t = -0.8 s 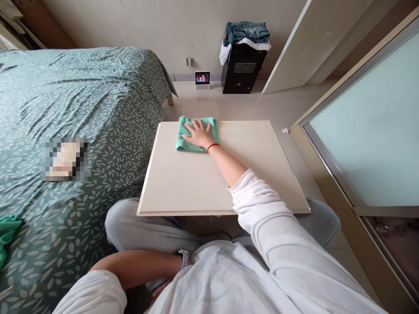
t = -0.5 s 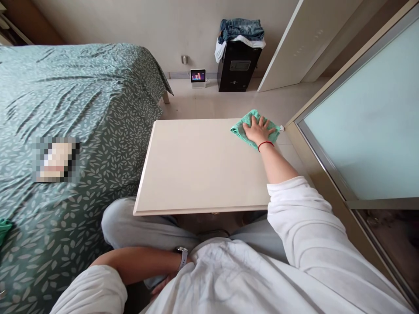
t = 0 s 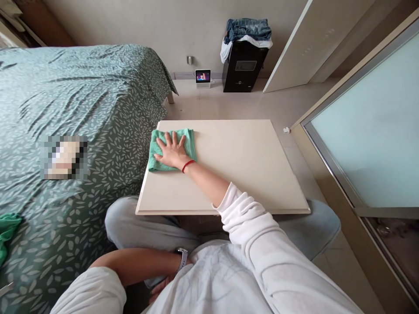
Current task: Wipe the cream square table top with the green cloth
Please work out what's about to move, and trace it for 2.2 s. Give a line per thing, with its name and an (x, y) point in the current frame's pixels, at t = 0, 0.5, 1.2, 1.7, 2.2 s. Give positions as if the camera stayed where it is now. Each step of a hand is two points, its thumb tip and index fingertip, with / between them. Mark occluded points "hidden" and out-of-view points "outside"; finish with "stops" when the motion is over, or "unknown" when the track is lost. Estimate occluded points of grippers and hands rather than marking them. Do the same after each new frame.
green cloth: (172, 150) (254, 140) (214, 145) (234, 133) (219, 138)
right hand: (155, 153)/(158, 138) (240, 135)/(246, 126) (200, 142)/(209, 131) (220, 130)/(225, 121) (204, 136)/(213, 125)

